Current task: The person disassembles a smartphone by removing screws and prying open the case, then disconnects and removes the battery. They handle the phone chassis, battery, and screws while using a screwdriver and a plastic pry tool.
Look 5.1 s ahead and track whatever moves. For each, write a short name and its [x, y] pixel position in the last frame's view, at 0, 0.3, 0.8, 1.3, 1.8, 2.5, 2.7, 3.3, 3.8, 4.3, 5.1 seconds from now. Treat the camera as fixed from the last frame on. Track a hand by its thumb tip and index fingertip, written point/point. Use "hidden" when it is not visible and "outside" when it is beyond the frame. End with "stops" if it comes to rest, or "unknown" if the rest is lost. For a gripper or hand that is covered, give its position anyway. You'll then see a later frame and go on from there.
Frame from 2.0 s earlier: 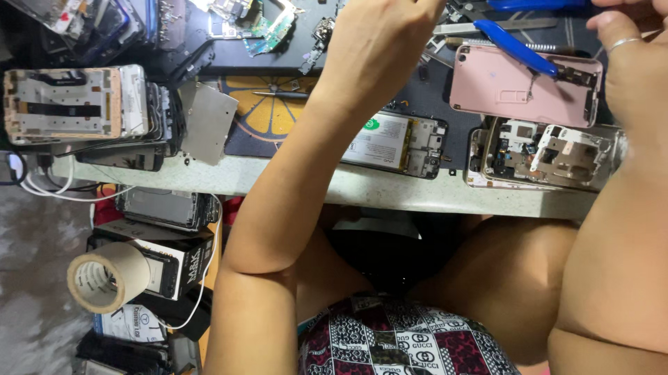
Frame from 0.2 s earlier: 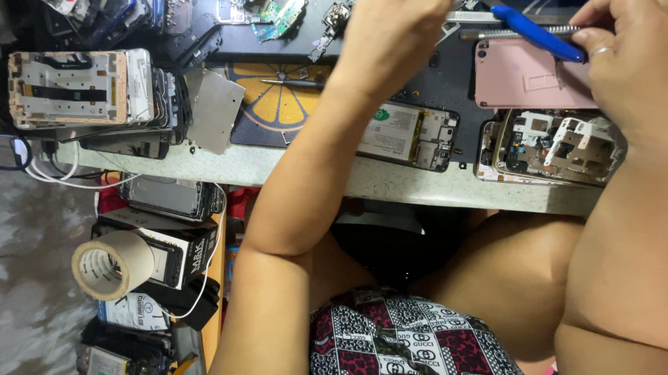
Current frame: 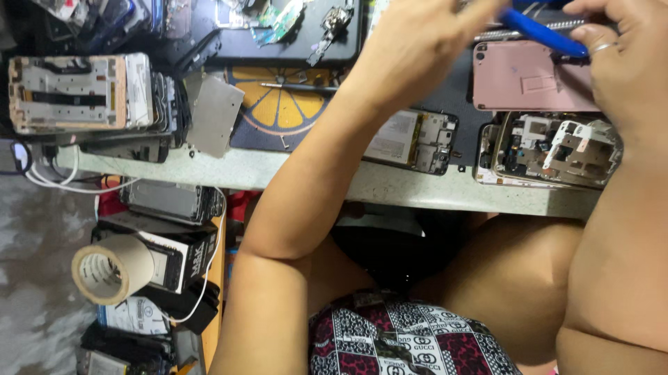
opened black smartphone with battery: [397, 136] [397, 136] [397, 136] [397, 136] [374, 129] [371, 137] [372, 137] [372, 139] [372, 139] [372, 142] [370, 160]
silver metal pry knife: [543, 28] [501, 49] [425, 86] [336, 130] [273, 158] [292, 189] [294, 189] [341, 208] stops
left hand: [472, 33]/[497, 12] [476, 46]/[502, 17] [495, 60]/[514, 19] [399, 152]/[395, 137] [307, 141]/[300, 132] [323, 153]/[314, 149] [326, 156]/[318, 151] [346, 169]/[344, 167] stops
right hand: [586, 34]/[571, 29] [613, 38]/[595, 26] [560, 95]/[563, 75] [450, 146]/[432, 128] [372, 166]/[370, 116] [365, 169]/[366, 123] [365, 170]/[366, 123] [365, 171]/[365, 125] [367, 173]/[365, 128] [361, 156]/[360, 123] [353, 141]/[335, 111]

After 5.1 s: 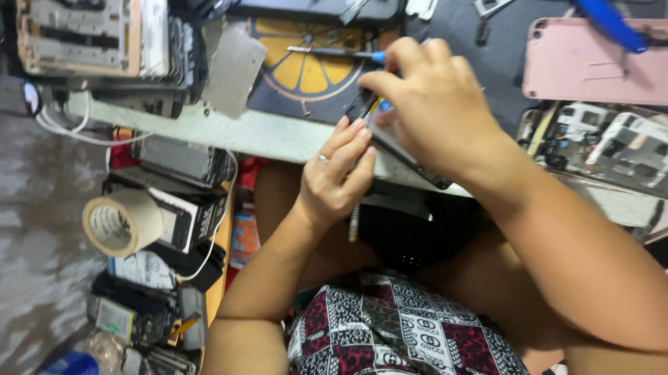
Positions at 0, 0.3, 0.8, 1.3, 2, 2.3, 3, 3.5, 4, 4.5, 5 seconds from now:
opened black smartphone with battery: [402, 143] [413, 135] [409, 139] [411, 135] [426, 133] [424, 134] [427, 132] [421, 131] stops
silver metal pry knife: [359, 194] [360, 191] [361, 193] [339, 194] [305, 149] [313, 150] [321, 171] [334, 188] [354, 198] [317, 178] [307, 162]
left hand: [371, 151]/[372, 150] [376, 152]/[377, 149] [377, 149]/[375, 154] [368, 147]/[364, 148] [344, 109]/[330, 103] [347, 113]/[342, 106] [363, 141]/[354, 135] [368, 146]/[363, 144] [374, 159]/[371, 159] [353, 135]/[349, 135] [349, 130]/[337, 122]
right hand: [384, 120]/[368, 84] [387, 121]/[372, 81] [384, 120]/[369, 79] [386, 123]/[385, 70] [415, 170]/[402, 94] [412, 172]/[408, 101] [418, 173]/[405, 115] [414, 171]/[400, 115] [417, 171]/[393, 112] [421, 178]/[393, 114] [418, 179]/[393, 112]

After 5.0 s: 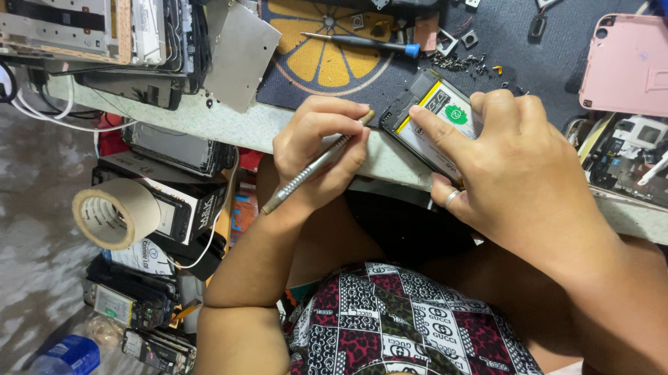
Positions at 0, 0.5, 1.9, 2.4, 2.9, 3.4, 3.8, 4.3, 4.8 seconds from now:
opened black smartphone with battery: [449, 135] [443, 130] [461, 145] [452, 147] stops
silver metal pry knife: [317, 164] [316, 161] [355, 79] stops
black screwdriver with blue cap: [361, 42] [361, 42] [387, 37] [336, 56] [352, 92] [365, 98] [374, 100] [371, 95] [372, 102]
left hand: [367, 130]/[355, 122] [365, 128]/[348, 121] [368, 40]/[375, 26] [337, 58]/[271, 14] [351, 98]/[313, 69] [370, 95]/[346, 76] [376, 103]/[362, 78] [386, 99]/[360, 68] [385, 102]/[359, 77]
right hand: [439, 186]/[418, 112] [434, 173]/[429, 111] [452, 191]/[429, 124] [444, 190]/[423, 126] stops

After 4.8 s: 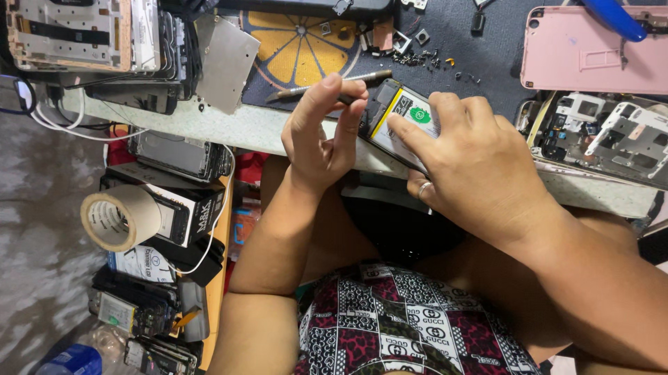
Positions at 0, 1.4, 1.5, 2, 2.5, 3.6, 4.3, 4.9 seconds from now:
black screwdriver with blue cap: [345, 99] [351, 102] [352, 104] [358, 103] [298, 86] [334, 97] [360, 114] [374, 93]
left hand: [360, 100]/[331, 76] [377, 99]/[337, 79] [376, 101]/[340, 83] [373, 102]/[349, 76] [318, 89]/[248, 63] [362, 103]/[309, 80] [374, 105]/[345, 95] [376, 96]/[365, 68]

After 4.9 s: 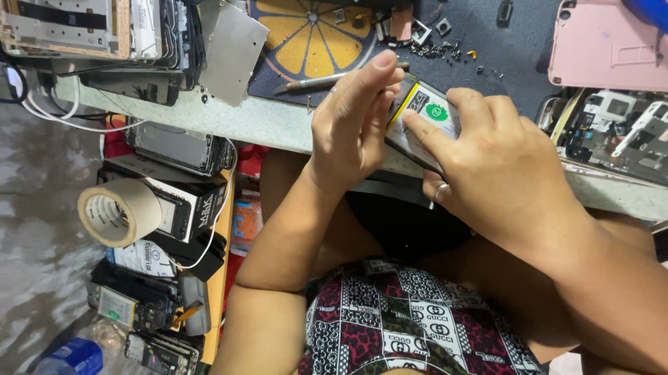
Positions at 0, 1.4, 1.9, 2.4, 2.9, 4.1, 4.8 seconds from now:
silver screwdriver with red cap: hidden hidden hidden hidden [304, 78] [360, 84] [368, 80]

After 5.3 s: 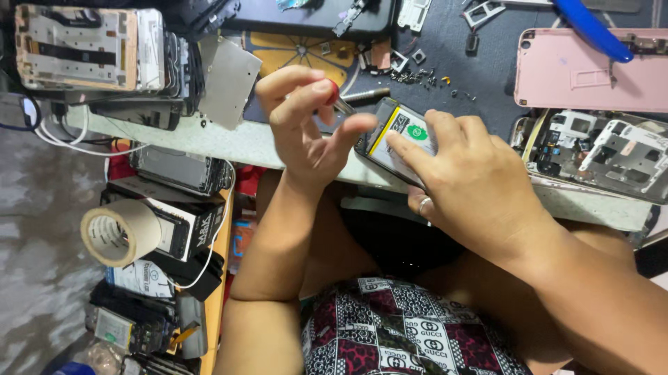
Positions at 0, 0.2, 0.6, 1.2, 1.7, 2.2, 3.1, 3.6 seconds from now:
opened black smartphone with battery: [414, 152] [415, 151] [418, 150] [419, 150] [414, 150] [404, 147] [429, 145] [429, 144]
silver screwdriver with red cap: [343, 106] [344, 103] [353, 112] [353, 109] [347, 111] [353, 118] [312, 105] [316, 104]
left hand: [361, 119]/[319, 89] [352, 109]/[321, 84] [372, 113]/[337, 94] [359, 110]/[332, 90] [363, 116]/[331, 94] [368, 122]/[336, 104] [335, 105]/[279, 91] [336, 105]/[283, 89]
right hand: [420, 194]/[390, 137] [421, 195]/[390, 135] [421, 195]/[393, 135] [423, 192]/[393, 133] [406, 179]/[392, 131] [383, 153]/[381, 113] [370, 131]/[373, 127] [376, 135]/[378, 133]

